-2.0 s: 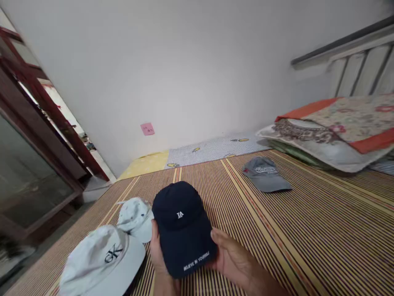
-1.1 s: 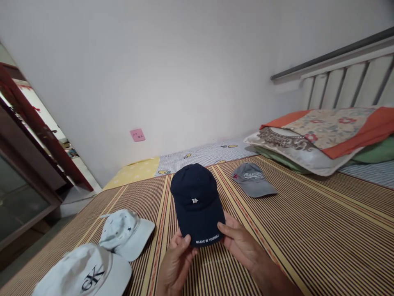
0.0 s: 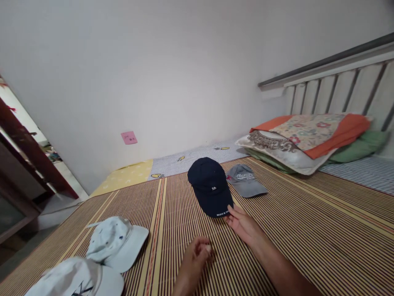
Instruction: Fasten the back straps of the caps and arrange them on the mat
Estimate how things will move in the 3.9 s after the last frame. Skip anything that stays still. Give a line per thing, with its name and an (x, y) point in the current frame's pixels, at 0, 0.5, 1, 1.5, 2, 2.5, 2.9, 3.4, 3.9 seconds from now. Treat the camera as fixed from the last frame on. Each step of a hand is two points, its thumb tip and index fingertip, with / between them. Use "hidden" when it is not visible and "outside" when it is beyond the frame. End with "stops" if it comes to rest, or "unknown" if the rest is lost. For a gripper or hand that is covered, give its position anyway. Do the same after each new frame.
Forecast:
left hand: (211, 244)/(210, 245) (219, 256)/(218, 255) (220, 255)/(219, 257) stops
right hand: (226, 205)/(226, 201) (227, 195)/(225, 195) (229, 194)/(227, 194) (230, 196)/(228, 196) unknown

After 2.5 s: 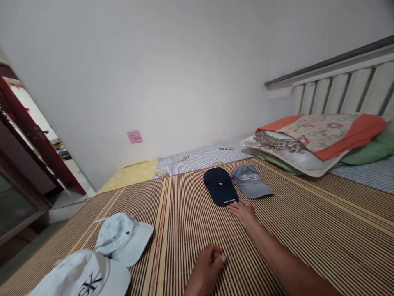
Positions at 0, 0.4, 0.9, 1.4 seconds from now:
right hand: (233, 197)/(232, 197) (247, 197)/(247, 198) (259, 188)/(257, 189) (262, 189)/(261, 189)

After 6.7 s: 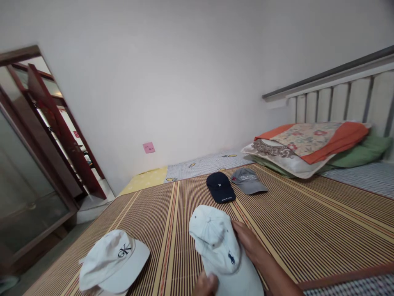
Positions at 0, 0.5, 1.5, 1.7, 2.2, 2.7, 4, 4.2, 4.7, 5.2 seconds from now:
pale blue cap with brass buckle: (220, 249) (209, 220) (213, 222) (213, 223) (214, 224) (214, 228) (220, 230) (221, 232) (216, 235) (215, 234)
left hand: (212, 264)/(215, 259) (187, 215)/(189, 207) (186, 209)/(189, 205) (187, 212)/(189, 206) (190, 215)/(190, 215) (193, 210)/(192, 214) (206, 211)/(204, 217) (205, 210)/(202, 217) (205, 211)/(203, 219) (195, 212)/(198, 220)
right hand: (226, 218)/(222, 225) (219, 192)/(214, 193) (225, 192)/(225, 195) (225, 194)/(228, 200) (228, 194)/(230, 200) (225, 202)/(225, 204) (229, 196)/(229, 191) (221, 198)/(220, 196) (207, 207)/(207, 208) (211, 204)/(212, 210)

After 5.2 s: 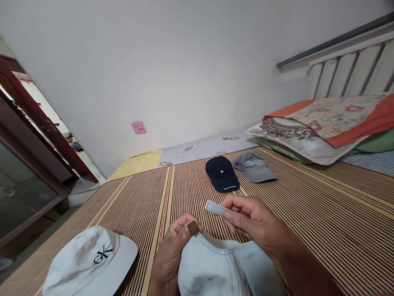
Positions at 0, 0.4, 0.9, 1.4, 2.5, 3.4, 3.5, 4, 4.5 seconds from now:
pale blue cap with brass buckle: (227, 266) (227, 267) (227, 271) (228, 272) (231, 271) (233, 272) (233, 271) (231, 271) (231, 267)
left hand: (193, 224)/(196, 230) (198, 224)/(198, 233) (199, 231)/(200, 241) (198, 231)/(202, 243) (204, 229)/(206, 247) (211, 237)/(207, 230) stops
right hand: (219, 213)/(220, 220) (214, 225)/(223, 236) (215, 227)/(223, 244) (212, 230)/(224, 247) (218, 237)/(226, 242) (216, 231)/(225, 239) (215, 231)/(225, 238) (213, 228)/(220, 236) (216, 230)/(223, 234)

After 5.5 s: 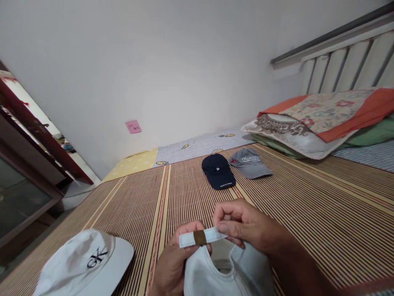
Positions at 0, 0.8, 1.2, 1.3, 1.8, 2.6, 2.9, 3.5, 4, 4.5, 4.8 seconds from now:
left hand: (202, 244)/(203, 244) (198, 239)/(200, 239) (203, 239)/(207, 240) (201, 238)/(207, 238) (194, 235)/(196, 243) (200, 242)/(202, 244) (204, 243)/(204, 244) (210, 245)/(207, 246) (213, 242)/(208, 245) (195, 231)/(205, 238) (196, 243)/(197, 248)
right hand: (213, 228)/(220, 233) (227, 255)/(224, 250) (230, 242)/(224, 238) (233, 238)/(222, 236) (213, 227)/(220, 238) (214, 234)/(222, 239) (213, 238)/(227, 245) (213, 241)/(226, 249) (212, 237)/(227, 244) (209, 237)/(222, 243) (213, 218)/(205, 225)

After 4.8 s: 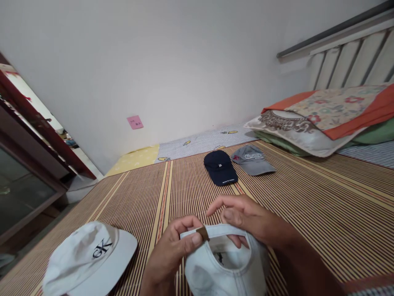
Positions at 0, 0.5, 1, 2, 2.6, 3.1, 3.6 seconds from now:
pale blue cap with brass buckle: (225, 262) (219, 261) (226, 260) (232, 263) (236, 263) (235, 262) (228, 260)
left hand: (200, 236)/(200, 241) (188, 229)/(193, 233) (209, 238)/(201, 222) (216, 241)/(218, 231) (206, 234)/(213, 239) (218, 243)/(216, 249) (209, 235)/(207, 244)
right hand: (217, 212)/(209, 219) (231, 242)/(223, 234) (215, 227)/(217, 222) (221, 238)/(226, 229) (222, 236)/(228, 229) (225, 240)/(228, 228) (227, 226)/(219, 221)

